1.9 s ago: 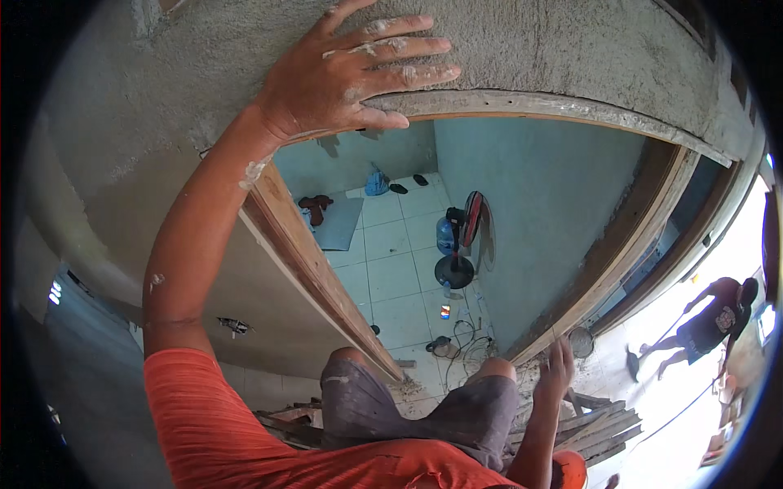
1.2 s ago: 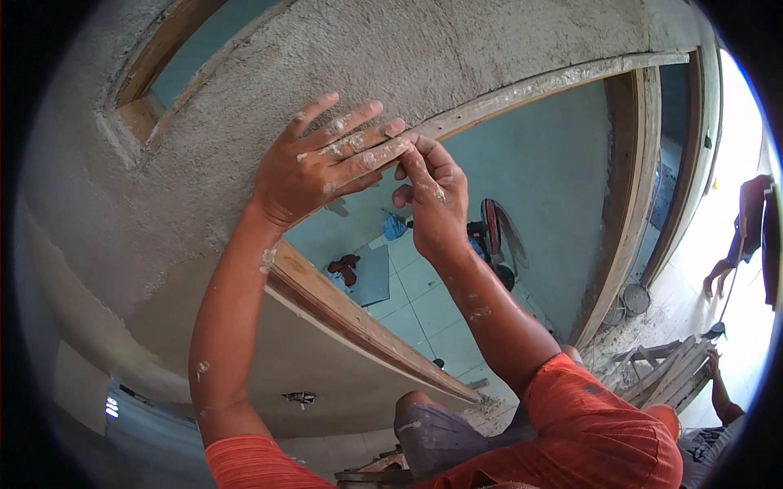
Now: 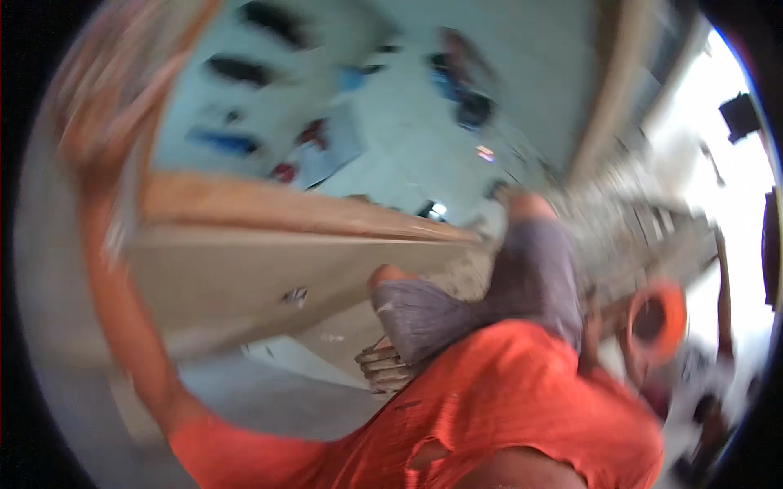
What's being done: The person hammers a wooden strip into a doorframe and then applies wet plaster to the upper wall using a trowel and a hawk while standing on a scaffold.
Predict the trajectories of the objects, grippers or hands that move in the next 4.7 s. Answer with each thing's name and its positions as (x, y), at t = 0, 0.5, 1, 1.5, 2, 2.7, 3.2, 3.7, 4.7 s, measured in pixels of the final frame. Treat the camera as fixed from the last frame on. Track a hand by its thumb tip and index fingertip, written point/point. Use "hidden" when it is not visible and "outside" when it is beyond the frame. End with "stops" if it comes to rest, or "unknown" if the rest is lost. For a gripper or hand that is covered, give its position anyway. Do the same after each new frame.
claw hammer with wooden handle: (595, 270) (593, 151) outside outside outside (196, 162) (206, 158) (242, 134) (239, 79)
right hand: (586, 314)/(598, 301) (562, 174)/(575, 163) outside outside outside (207, 226)/(213, 140) (236, 205)/(214, 168) (262, 174)/(245, 154) (232, 122)/(237, 102)

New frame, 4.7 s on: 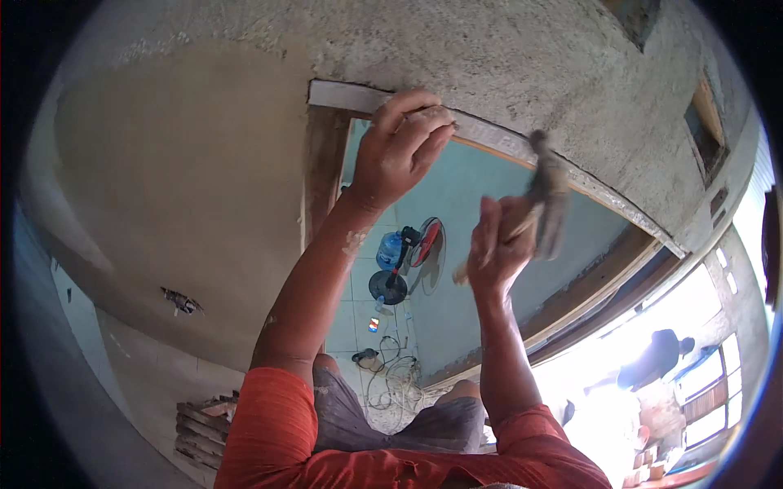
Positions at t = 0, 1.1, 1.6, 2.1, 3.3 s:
claw hammer with wooden handle: (529, 214) (531, 244) (480, 197) (486, 199) (589, 323)
left hand: (454, 131)/(452, 117) (460, 136)/(441, 105) (451, 140)/(433, 107) (465, 143)/(441, 108) (437, 132)/(411, 101)
right hand: (484, 207)/(495, 205) (486, 246)/(486, 239) (456, 217)/(462, 206) (474, 228)/(478, 219) (581, 301)/(565, 308)

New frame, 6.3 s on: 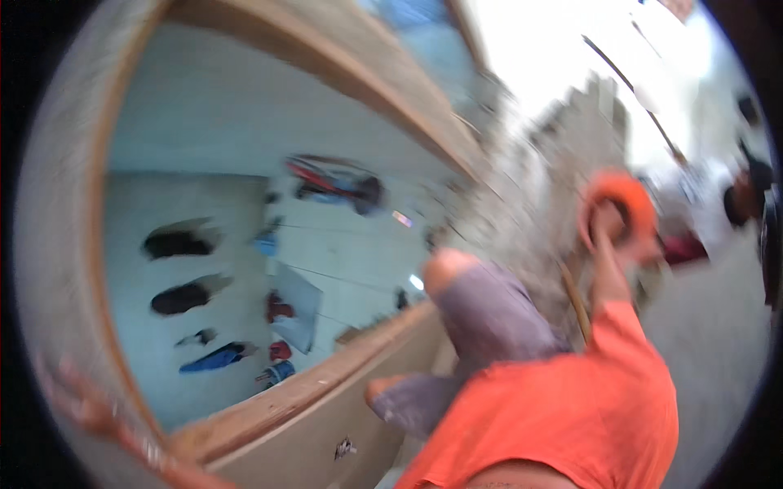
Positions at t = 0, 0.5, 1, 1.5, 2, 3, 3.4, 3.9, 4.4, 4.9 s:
claw hammer with wooden handle: (575, 300) hidden hidden hidden hidden (557, 266) (342, 73) (223, 33) (223, 36) outside
right hand: (589, 206)/(594, 207) (590, 192)/(592, 183) unknown

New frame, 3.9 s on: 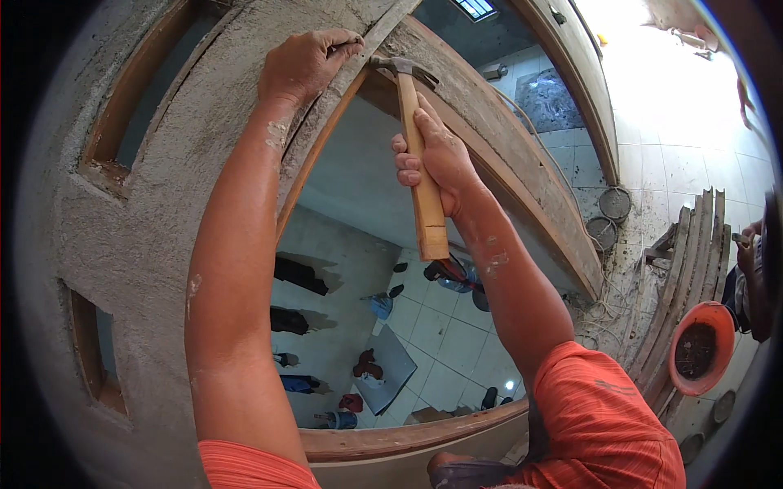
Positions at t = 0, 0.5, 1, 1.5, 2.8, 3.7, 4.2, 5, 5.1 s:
claw hammer with wooden handle: (417, 149) (417, 151) (424, 129) (435, 108) (436, 159) (431, 102) (427, 104) (424, 105) (427, 95)
left hand: (360, 49)/(351, 41) (357, 55)/(351, 47) (353, 56)/(350, 47) (354, 58)/(351, 49) (350, 75)/(355, 13) (350, 76)/(354, 19) stops
right hand: (422, 117)/(418, 100) (421, 117)/(415, 100) (416, 124)/(435, 97) (408, 120)/(428, 118) (433, 116)/(422, 131) (409, 119)/(428, 123) stops

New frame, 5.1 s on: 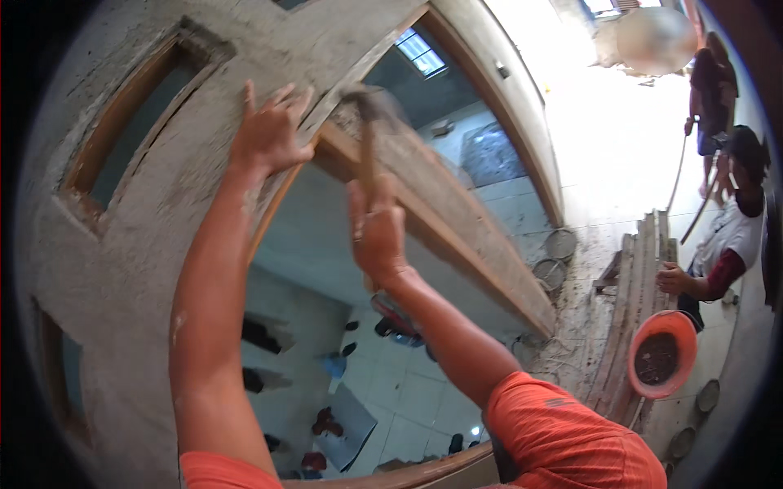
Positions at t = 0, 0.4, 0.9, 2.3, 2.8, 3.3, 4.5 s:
claw hammer with wooden handle: (368, 165) (351, 177) (313, 206) hidden (592, 459) stops
left hand: (303, 140)/(309, 85) (300, 144)/(305, 88) (302, 145)/(307, 88) (207, 402)/(180, 391) (194, 405)/(176, 393) (101, 317)/(73, 297) (105, 308)/(73, 288)
right hand: (352, 187)/(369, 191) (353, 191)/(368, 189) (346, 197)/(360, 201) (590, 366)/(595, 349) (614, 406)/(622, 391) (445, 274)/(441, 268) (270, 155)/(280, 159)

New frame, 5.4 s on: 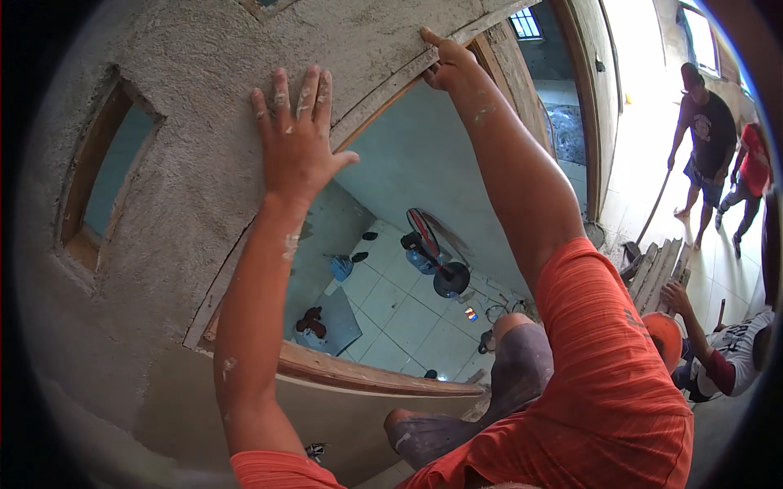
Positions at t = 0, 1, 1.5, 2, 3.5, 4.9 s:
small metal nail: hidden hidden hidden (624, 309) (363, 126) (385, 118)
right hand: (420, 32)/(430, 42) (630, 320)/(632, 321) (634, 339)/(636, 338) (622, 306)/(623, 299) (373, 135)/(366, 131) (393, 122)/(386, 118)

